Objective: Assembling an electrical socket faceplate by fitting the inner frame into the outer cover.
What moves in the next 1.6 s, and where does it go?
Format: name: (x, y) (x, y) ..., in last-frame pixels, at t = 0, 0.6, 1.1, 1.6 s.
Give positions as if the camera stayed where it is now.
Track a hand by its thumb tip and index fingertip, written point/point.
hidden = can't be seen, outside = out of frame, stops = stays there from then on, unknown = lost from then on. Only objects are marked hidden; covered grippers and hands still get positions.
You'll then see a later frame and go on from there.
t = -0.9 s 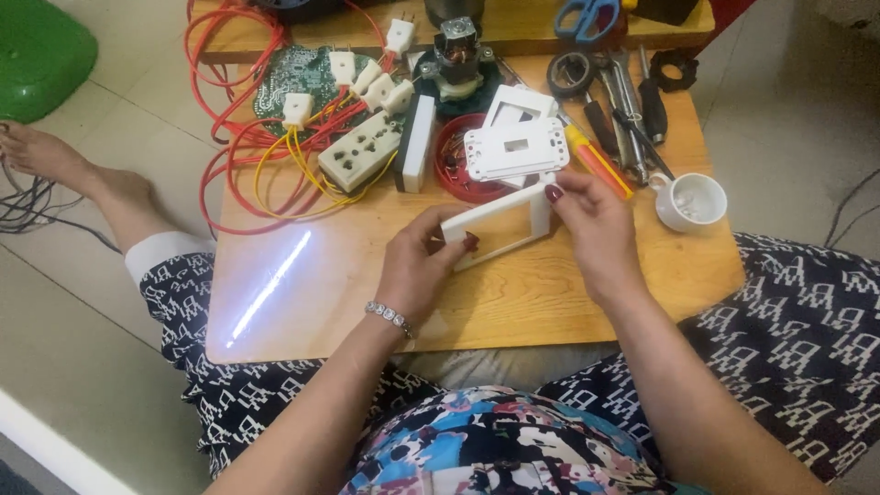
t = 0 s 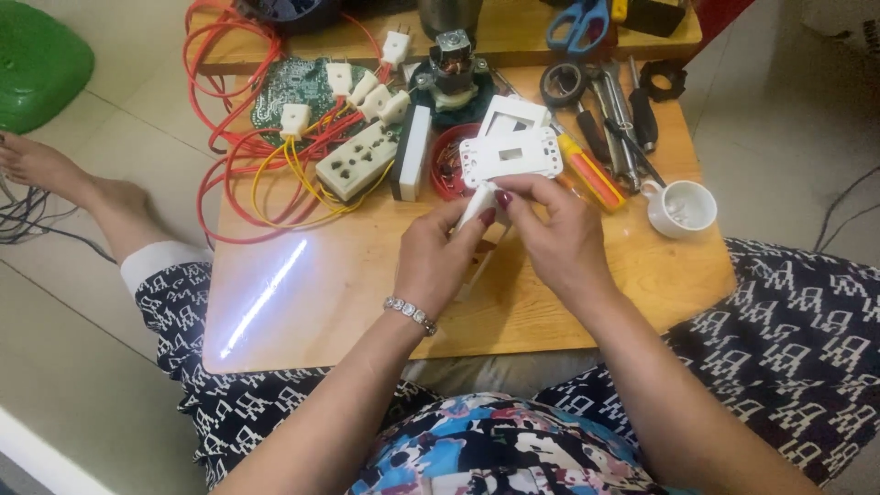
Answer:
white rectangular faceplate outer cover: (478, 241) (481, 249) (480, 255) (486, 263)
left hand: (487, 221)/(490, 204) (484, 225)/(486, 212) (476, 207)/(485, 213) (469, 217)/(488, 222)
right hand: (504, 202)/(493, 185) (504, 198)/(493, 191) (504, 214)/(499, 204) (500, 221)/(491, 205)

